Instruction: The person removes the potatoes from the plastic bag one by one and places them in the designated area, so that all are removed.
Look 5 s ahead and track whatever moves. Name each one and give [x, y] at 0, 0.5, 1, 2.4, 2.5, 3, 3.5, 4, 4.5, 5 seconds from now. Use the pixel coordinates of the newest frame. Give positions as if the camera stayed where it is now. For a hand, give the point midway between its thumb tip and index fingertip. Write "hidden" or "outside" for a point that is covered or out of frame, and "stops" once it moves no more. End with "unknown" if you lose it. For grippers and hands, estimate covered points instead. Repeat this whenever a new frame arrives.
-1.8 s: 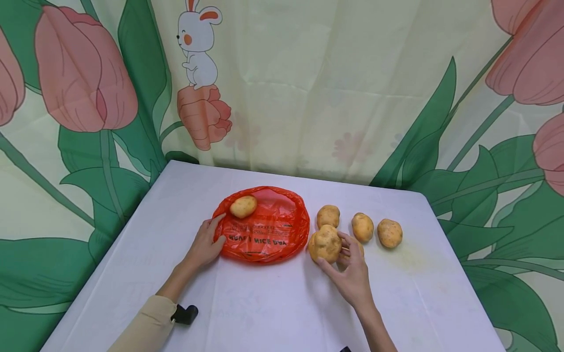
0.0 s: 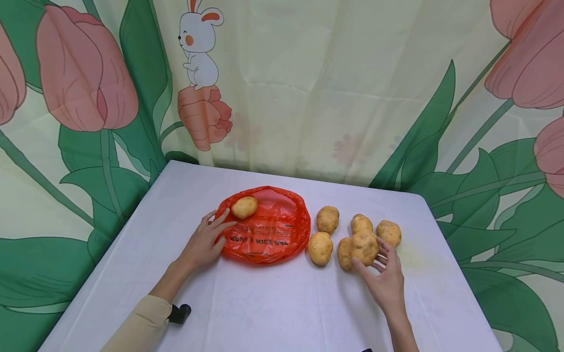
speckled brownish potato: [364, 247] [375, 248] [385, 255] [379, 262] stops
right hand: [369, 250] [381, 251] [391, 258] [387, 263] [388, 261] [384, 251] [357, 244] [324, 239] [294, 234] [277, 232]

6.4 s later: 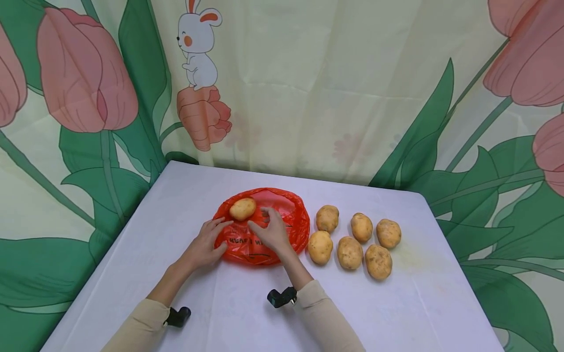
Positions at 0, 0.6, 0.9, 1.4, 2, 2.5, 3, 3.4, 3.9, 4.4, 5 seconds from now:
smooth yellow potato: [243, 208] [243, 208] [243, 208] [242, 208] [242, 208] [242, 208] [243, 209] [246, 211] [248, 215] [250, 217] [251, 223]
right hand: [256, 216] [251, 211] [248, 210] [244, 208] [244, 207] [244, 209] [245, 210] [248, 212] [251, 215] [253, 218] [254, 226]

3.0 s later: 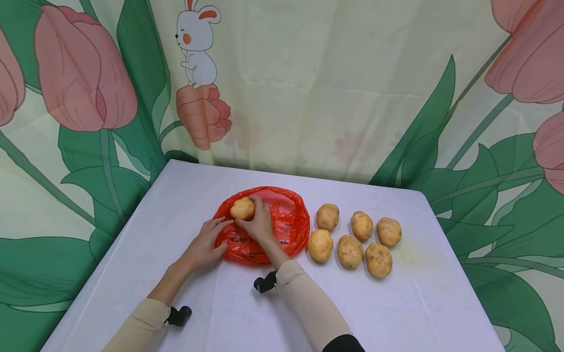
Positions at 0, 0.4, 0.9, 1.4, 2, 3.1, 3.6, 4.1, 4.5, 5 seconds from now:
smooth yellow potato: [243, 208] [246, 210] [248, 214] [250, 216] [251, 223] [262, 239] [274, 246] [283, 252] [292, 254] [306, 255]
right hand: [245, 209] [248, 211] [251, 214] [253, 217] [254, 225] [265, 245] [277, 253] [286, 259] [295, 262] [311, 263]

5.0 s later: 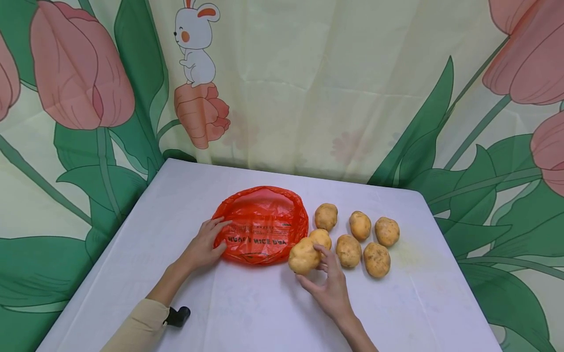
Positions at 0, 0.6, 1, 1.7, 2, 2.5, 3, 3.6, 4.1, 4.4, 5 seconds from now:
smooth yellow potato: [305, 255] [326, 253] [338, 253] [359, 258] [369, 262] [381, 265] [396, 264] [410, 265] stops
right hand: [309, 263] [332, 261] [342, 261] [366, 266] [376, 269] [390, 272] [404, 271] [419, 272] [417, 272] stops

